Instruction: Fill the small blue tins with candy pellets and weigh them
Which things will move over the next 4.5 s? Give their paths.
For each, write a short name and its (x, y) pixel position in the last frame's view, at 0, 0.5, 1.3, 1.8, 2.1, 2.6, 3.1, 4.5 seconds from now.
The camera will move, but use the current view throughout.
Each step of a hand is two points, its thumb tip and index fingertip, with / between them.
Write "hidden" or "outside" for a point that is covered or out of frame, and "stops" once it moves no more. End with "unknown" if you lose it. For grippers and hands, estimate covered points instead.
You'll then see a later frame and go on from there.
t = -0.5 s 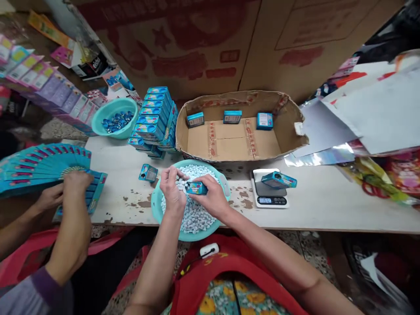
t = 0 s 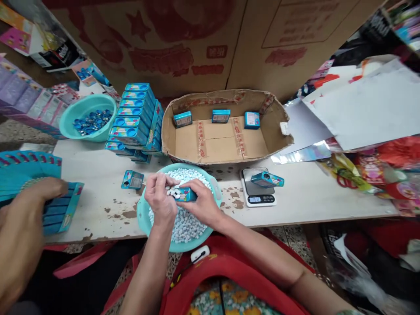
small blue candy tin: (184, 194) (199, 189) (190, 199) (189, 196) (190, 195) (209, 193) (291, 204) (269, 179)
small blue candy tin: (267, 179) (267, 179) (267, 179) (267, 179) (267, 179) (267, 179) (271, 177) (214, 191)
left hand: (163, 174)/(166, 181) (177, 181)/(176, 180) (159, 184)/(165, 187) (168, 176)/(169, 184) (183, 174)/(180, 180) (192, 188)/(187, 184) (276, 177)/(283, 168) (196, 185)/(197, 181)
right hand: (178, 201)/(180, 188) (196, 199)/(199, 183) (185, 209)/(185, 195) (185, 207)/(186, 193) (188, 205)/(190, 190) (214, 205)/(215, 188) (297, 208)/(300, 199) (214, 201)/(217, 189)

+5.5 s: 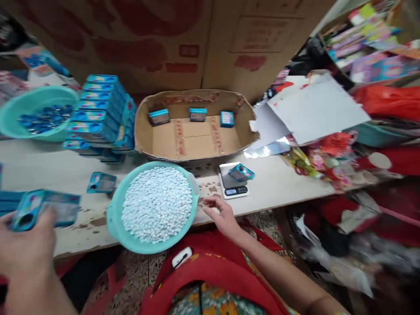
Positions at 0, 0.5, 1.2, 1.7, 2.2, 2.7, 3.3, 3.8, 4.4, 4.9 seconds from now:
small blue candy tin: (241, 172) (241, 172) (207, 179) (173, 193) (185, 185) (239, 178) (240, 170) (240, 170) (240, 170) (173, 169)
small blue candy tin: (117, 196) (82, 201) stops
small blue candy tin: (227, 118) (227, 118) (227, 118) (227, 118) (227, 118) (227, 118) (230, 114) (227, 112) (237, 208) (245, 200)
right hand: (204, 208)/(204, 202) (249, 185)/(261, 181) (204, 187)/(208, 176) (168, 199)/(171, 189) (184, 191)/(187, 179) (240, 175)/(243, 168) (282, 178)/(283, 176) (290, 166)/(291, 164) (246, 207)/(245, 198) (251, 193)/(247, 190)

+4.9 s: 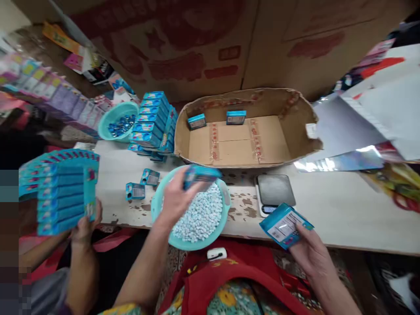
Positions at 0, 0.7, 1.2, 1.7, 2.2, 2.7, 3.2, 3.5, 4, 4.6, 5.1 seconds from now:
small blue candy tin: (201, 178) (145, 198) (137, 205) (137, 205) (137, 205) (137, 205) (137, 205) (137, 205) (137, 205) (137, 205) hidden
small blue candy tin: (286, 226) (243, 211) (242, 211) (209, 201) (188, 206) (192, 202) (195, 198) (196, 199) (199, 199) (205, 194) (189, 204)
left hand: (202, 182)/(193, 167) (150, 197)/(143, 195) (186, 190)/(181, 189) (174, 189)/(176, 193) (164, 184)/(165, 187) (168, 180)/(171, 185) (172, 178)/(175, 184) (177, 177)/(179, 181) (162, 177)/(170, 178) (196, 190)/(195, 188) (164, 186)/(166, 189)
right hand: (295, 221)/(290, 214) (246, 211)/(249, 200) (246, 208)/(247, 200) (201, 210)/(207, 198) (183, 212)/(183, 201) (186, 210)/(188, 197) (189, 207)/(191, 195) (192, 207)/(193, 196) (193, 206)/(197, 191) (199, 200)/(205, 188) (186, 208)/(187, 198)

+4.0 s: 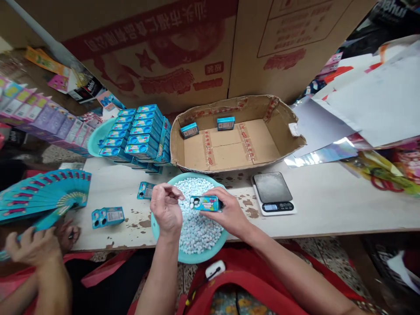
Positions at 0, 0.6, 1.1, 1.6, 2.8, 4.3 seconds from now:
small blue candy tin: (205, 203) (212, 196) (197, 207) (200, 203) (200, 203) (282, 181)
small blue candy tin: (226, 123) (226, 123) (226, 123) (226, 123) (226, 123) (259, 160)
left hand: (167, 185)/(173, 186) (198, 196)/(197, 195) (169, 194)/(171, 197) (173, 186)/(175, 191) (191, 180)/(189, 186) (254, 150)/(248, 151)
right hand: (200, 211)/(202, 196) (205, 204)/(209, 191) (192, 215)/(192, 204) (193, 213)/(194, 201) (200, 207)/(199, 198) (277, 186)/(291, 169)

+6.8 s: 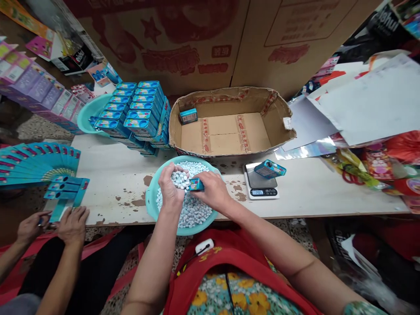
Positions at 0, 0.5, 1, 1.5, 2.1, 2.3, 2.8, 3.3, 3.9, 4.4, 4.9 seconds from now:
small blue candy tin: (195, 185) (195, 181) (197, 182) (200, 181) (209, 177) (208, 177) (193, 186) (195, 180) (200, 176) (201, 177) (244, 183)
left hand: (174, 162)/(175, 170) (175, 158)/(178, 166) (178, 156)/(180, 162) (185, 155)/(186, 161) (195, 168)/(193, 165) (196, 175)/(195, 173) (173, 168)/(172, 172) (174, 156)/(176, 163) (182, 152)/(181, 158) (188, 148)/(186, 157) unknown
right hand: (192, 192)/(193, 180) (192, 190)/(193, 177) (194, 187)/(196, 176) (196, 188)/(198, 176) (205, 184)/(209, 171) (206, 182)/(209, 172) (195, 190)/(194, 181) (191, 188)/(193, 176) (196, 182)/(199, 172) (200, 180)/(201, 171) (242, 185)/(247, 178)

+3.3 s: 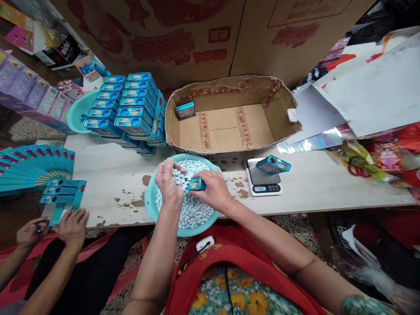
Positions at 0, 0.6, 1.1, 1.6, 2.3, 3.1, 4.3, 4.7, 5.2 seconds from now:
small blue candy tin: (273, 164) (273, 164) (273, 164) (273, 164) (278, 162) (205, 184) (274, 169) stops
small blue candy tin: (195, 184) (199, 179) (201, 180) (246, 184) (243, 189) (243, 189) (243, 189) (243, 189) (248, 187)
left hand: (170, 161)/(172, 167) (178, 156)/(178, 162) (185, 151)/(184, 161) unknown
right hand: (190, 193)/(192, 180) (196, 186)/(198, 175) (200, 185)/(201, 174) (244, 187)/(250, 179) (276, 161)/(284, 154) (204, 189)/(206, 177) (284, 202)/(283, 198) (250, 203)/(260, 189) (251, 192)/(267, 180)

